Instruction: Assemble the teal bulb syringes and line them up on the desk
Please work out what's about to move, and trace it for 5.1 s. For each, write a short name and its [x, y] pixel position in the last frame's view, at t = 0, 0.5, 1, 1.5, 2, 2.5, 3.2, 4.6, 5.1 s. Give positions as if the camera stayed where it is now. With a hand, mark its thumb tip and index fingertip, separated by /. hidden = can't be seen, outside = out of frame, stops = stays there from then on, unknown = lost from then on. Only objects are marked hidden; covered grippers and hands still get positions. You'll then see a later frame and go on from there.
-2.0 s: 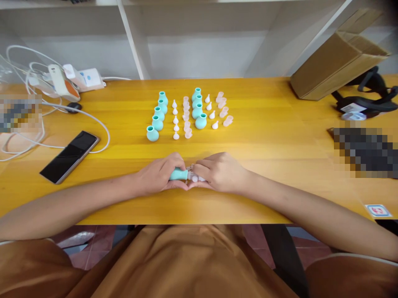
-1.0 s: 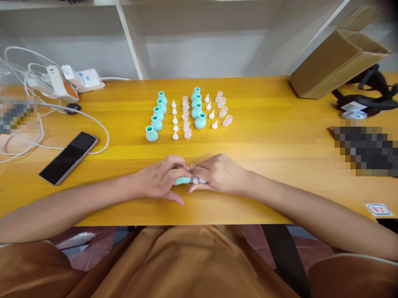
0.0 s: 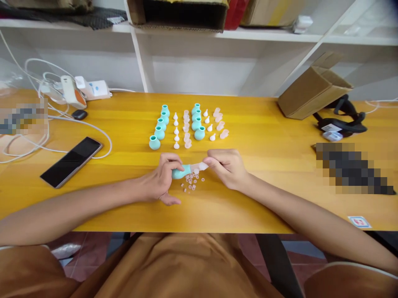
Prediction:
assembled teal bulb syringe: [188, 171] [234, 94] [236, 107] stops
white pointed nozzle tip: [177, 146] [177, 146] [177, 146] [177, 146] [177, 146] [177, 146] [192, 156] [187, 168] [186, 170]
left hand: [182, 209]/[186, 167] [180, 202]/[190, 159] [185, 204]/[192, 164] [184, 183]/[189, 173] [178, 175]/[182, 177] [178, 184]/[182, 184] [179, 178]/[180, 175] [185, 173]/[181, 170] [184, 174]/[180, 172]
right hand: [204, 160]/[221, 172] [237, 75]/[257, 82] [232, 88]/[252, 96] [247, 64]/[252, 81] [193, 143]/[189, 145] [183, 145]/[179, 148] [202, 160]/[196, 156] [204, 172]/[193, 168] [203, 174]/[192, 169]

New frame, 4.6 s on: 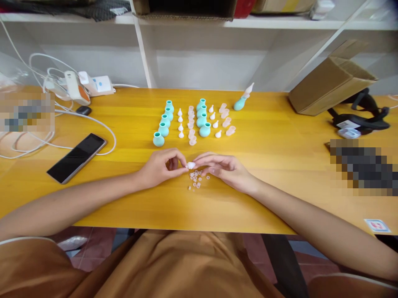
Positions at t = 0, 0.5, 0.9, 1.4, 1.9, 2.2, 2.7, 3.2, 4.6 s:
translucent pink connector tube: [192, 142] [192, 142] [192, 142] [192, 142] [192, 142] [192, 142] [192, 142] [192, 141] [199, 165]
left hand: [189, 170]/[185, 167] [188, 171]/[184, 169] [190, 176]/[184, 171] [190, 176]/[184, 172] [191, 179]/[186, 170] [187, 167]/[185, 168] [184, 166]/[186, 168] [184, 166]/[187, 168] [187, 181]/[187, 178]
right hand: [209, 170]/[197, 165] [209, 172]/[197, 166] [210, 174]/[198, 169] [208, 175]/[196, 171] [209, 168]/[199, 167] [208, 163]/[198, 163] [202, 154]/[192, 144] [196, 155]/[187, 141] [204, 168]/[198, 165]

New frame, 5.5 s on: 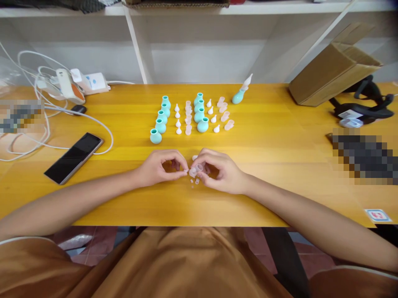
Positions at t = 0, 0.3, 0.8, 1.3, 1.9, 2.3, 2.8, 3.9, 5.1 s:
translucent pink connector tube: [194, 171] [192, 172] [191, 173] [193, 174] [194, 167] [194, 168] [193, 169] [185, 175] [186, 169]
right hand: [198, 173]/[192, 171] [194, 176]/[190, 174] [195, 177]/[191, 174] [195, 178]/[191, 175] [197, 170]/[192, 167] [197, 171]/[193, 168] [196, 171]/[193, 168] [201, 164]/[196, 164] [198, 159]/[197, 156]

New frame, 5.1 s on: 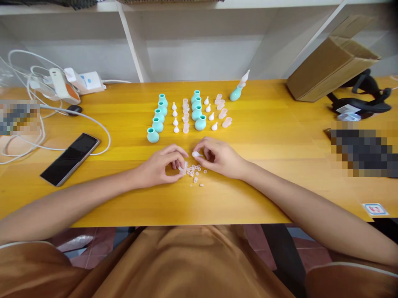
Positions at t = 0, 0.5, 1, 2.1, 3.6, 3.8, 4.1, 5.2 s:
white pointed nozzle tip: [195, 154] [197, 157] [191, 164] [191, 164] [194, 164] [194, 165] [194, 167] [194, 169]
translucent pink connector tube: [183, 168] [180, 163] [178, 160] [179, 165] [183, 162] [183, 164] [184, 165] [183, 168]
left hand: [183, 174]/[183, 171] [185, 172]/[185, 162] [186, 175]/[187, 159] [189, 173]/[183, 164] [188, 166]/[188, 153] [187, 168]/[186, 155] [188, 170]/[185, 158] [190, 175]/[185, 159]
right hand: [196, 158]/[195, 155] [196, 162]/[196, 158] [191, 169]/[188, 163] [192, 170]/[192, 165] [198, 168]/[196, 166] [198, 168]/[196, 167] [198, 169]/[195, 168] [196, 172]/[194, 172]

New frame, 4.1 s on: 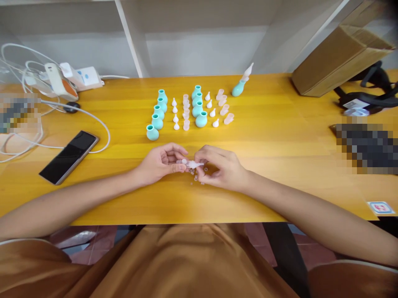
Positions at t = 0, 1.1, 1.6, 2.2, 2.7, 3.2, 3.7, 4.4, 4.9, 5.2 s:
white pointed nozzle tip: [194, 165] [194, 167] [208, 152] [214, 141] [204, 153] [201, 157] [201, 157] [198, 153] [202, 158] [202, 162]
translucent pink connector tube: [183, 163] [183, 166] [195, 150] [202, 140] [192, 153] [190, 157] [189, 157] [189, 151] [192, 156] [192, 161]
teal rubber bulb: [152, 132] [152, 132] [152, 132] [152, 135] [173, 159] [171, 159] [171, 159] [172, 157] stops
left hand: [188, 168]/[185, 156] [190, 173]/[185, 157] [153, 135]/[143, 124] [154, 140]/[151, 132] [172, 165]/[176, 157] [173, 165]/[178, 157] [174, 164]/[178, 157] [175, 162]/[177, 154] [176, 163]/[178, 156] [177, 163]/[182, 156]
right hand: [198, 167]/[195, 166] [196, 170]/[194, 170] [208, 159]/[212, 155] [211, 146]/[216, 142] [202, 159]/[207, 154] [200, 163]/[204, 157] [201, 162]/[205, 158] [203, 160]/[201, 158] [196, 173]/[202, 168] [196, 179]/[197, 178]

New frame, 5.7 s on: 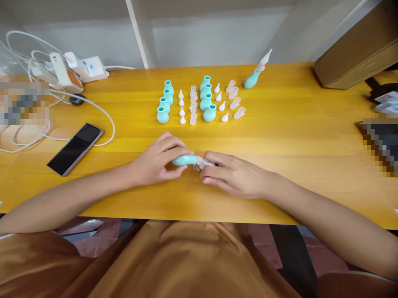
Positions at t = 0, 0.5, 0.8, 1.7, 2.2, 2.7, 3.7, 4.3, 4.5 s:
white pointed nozzle tip: [209, 164] [221, 182] [222, 179] [213, 169] hidden hidden [219, 178] [216, 154] [214, 147]
translucent pink connector tube: [201, 161] [211, 178] [211, 177] [209, 166] [207, 168] [209, 173] [211, 179] [204, 155] [202, 149]
teal rubber bulb: [183, 161] [192, 174] [193, 175] [200, 166] [193, 169] [191, 170] [195, 180] [184, 159] [181, 153]
left hand: [184, 165]/[194, 156] [194, 187]/[207, 169] [194, 189]/[209, 167] [183, 175]/[205, 167] [193, 176]/[206, 163] [200, 181]/[205, 167] [204, 179]/[204, 186] [194, 166]/[197, 155] [190, 161]/[192, 149]
right hand: [205, 180]/[204, 181] [206, 205]/[227, 190] [207, 207]/[227, 191] [215, 142]/[230, 165] [216, 161]/[232, 180] [218, 184]/[227, 192] [216, 198]/[216, 196] [220, 182]/[215, 178] [231, 164]/[230, 171]

